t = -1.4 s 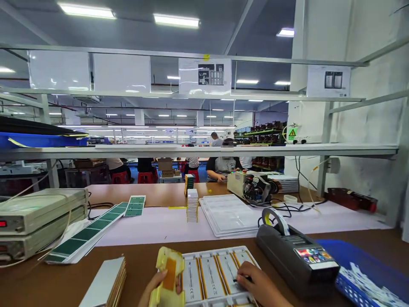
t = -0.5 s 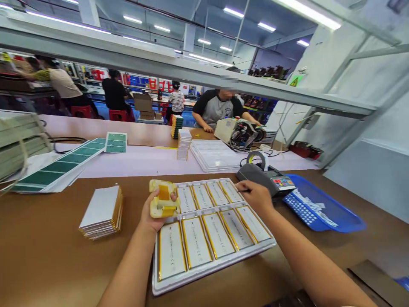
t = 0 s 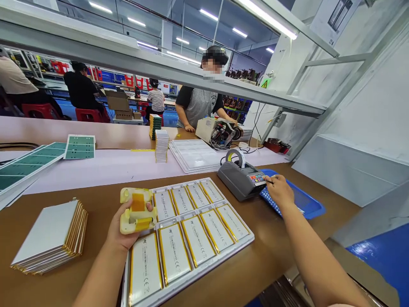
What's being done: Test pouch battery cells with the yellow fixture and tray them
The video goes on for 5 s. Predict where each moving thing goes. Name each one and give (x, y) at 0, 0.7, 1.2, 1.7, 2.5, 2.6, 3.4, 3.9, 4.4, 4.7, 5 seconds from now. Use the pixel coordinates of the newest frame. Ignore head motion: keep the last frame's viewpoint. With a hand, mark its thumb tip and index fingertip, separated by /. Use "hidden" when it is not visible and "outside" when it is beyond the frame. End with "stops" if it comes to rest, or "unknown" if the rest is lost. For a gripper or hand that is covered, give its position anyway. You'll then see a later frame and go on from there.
black tweezers: (271, 177) (276, 196) (231, 209) (254, 197) (283, 199) (275, 200) (210, 209) (271, 180) (263, 202) (229, 217) (192, 231)
adhesive tape strip: hidden (259, 189) (234, 215) (234, 222) stops
adhesive tape strip: hidden hidden hidden hidden (262, 191) (259, 198) (217, 229) stops
adhesive tape strip: hidden hidden hidden hidden hidden hidden hidden hidden (265, 191) (236, 195) (200, 247)
right hand: (266, 177)/(264, 179) (262, 185)/(266, 196) (238, 227)/(231, 214) (251, 191)/(247, 184) (270, 190)/(268, 195) (265, 191)/(264, 200) (211, 223)/(209, 210) (267, 175)/(264, 176) (266, 193)/(265, 201) (238, 194)/(243, 196) (198, 252)/(193, 234)

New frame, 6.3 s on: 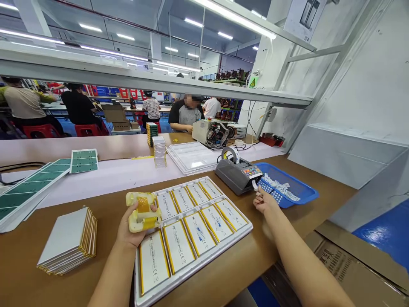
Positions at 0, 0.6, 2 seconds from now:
adhesive tape strip: (255, 185) (180, 249) (179, 243)
right hand: (259, 183)/(261, 191) (176, 255)/(175, 234) (259, 181)/(261, 189)

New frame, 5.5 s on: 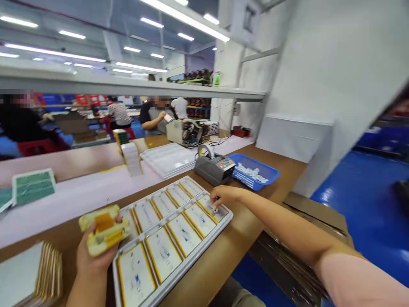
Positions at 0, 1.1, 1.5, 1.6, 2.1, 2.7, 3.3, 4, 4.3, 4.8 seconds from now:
yellow test fixture: (105, 230) (116, 226) (116, 227) stops
black tweezers: hidden (211, 193) (210, 196) (212, 196) (211, 201) (212, 199) (201, 206) (205, 209) stops
left hand: (101, 223)/(104, 215) (114, 220)/(120, 210) (114, 220)/(122, 211) (113, 220)/(122, 211) (114, 220)/(122, 210) (113, 221)/(122, 212) (113, 222)/(121, 214) (112, 223)/(122, 215) (112, 223)/(122, 214) (112, 222)/(119, 213)
right hand: (214, 209)/(214, 206) (212, 202)/(213, 202) (212, 204)/(212, 204) (212, 203)/(212, 203) (211, 199)/(212, 202) (213, 209)/(213, 207) (200, 217)/(201, 213) stops

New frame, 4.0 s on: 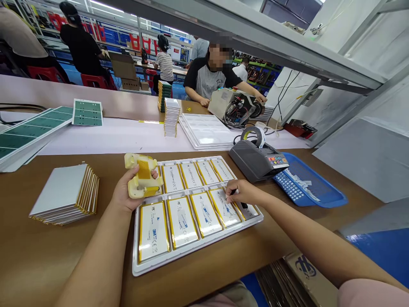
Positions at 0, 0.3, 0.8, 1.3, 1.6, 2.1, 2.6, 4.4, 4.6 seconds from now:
white tape backing papers: hidden hidden hidden hidden hidden hidden hidden (291, 181) (304, 182)
right hand: (225, 202)/(228, 198) (226, 203)/(229, 199) (225, 200)/(228, 197) (227, 206)/(229, 201) (225, 200)/(228, 196) (226, 206)/(229, 202) (227, 204)/(230, 201) (296, 179)/(300, 182) (315, 176)/(327, 180)

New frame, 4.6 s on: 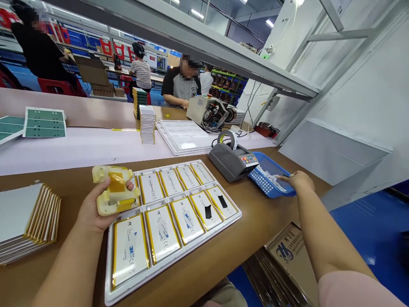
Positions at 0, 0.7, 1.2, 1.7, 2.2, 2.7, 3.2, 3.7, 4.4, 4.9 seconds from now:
black tweezers: hidden (214, 216) (211, 222) (212, 217) (216, 208) (211, 203) (212, 188) (209, 178) (187, 204) (186, 202)
right hand: (282, 173)/(291, 176) (212, 209)/(204, 206) (215, 211)/(204, 209) (213, 203)/(204, 203) (210, 208)/(204, 199) (208, 212)/(202, 193) (207, 195)/(203, 178) (205, 185)/(204, 171) (184, 213)/(184, 211) (185, 214)/(187, 212)

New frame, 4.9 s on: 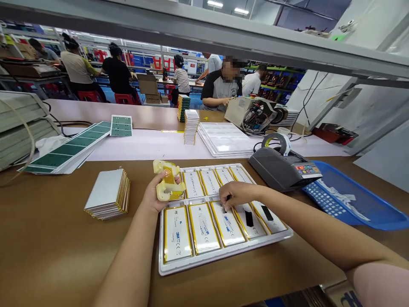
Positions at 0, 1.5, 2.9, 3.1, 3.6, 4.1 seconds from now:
black tweezers: (226, 200) (207, 205) (183, 208) (183, 211) (191, 232) (396, 182)
white tape backing papers: hidden (206, 220) (189, 224) (190, 227) (197, 263) (349, 191)
right hand: (225, 210)/(227, 209) (205, 218)/(209, 213) (177, 222)/(181, 218) (179, 226)/(183, 221) (179, 264)/(186, 250) (367, 165)/(388, 174)

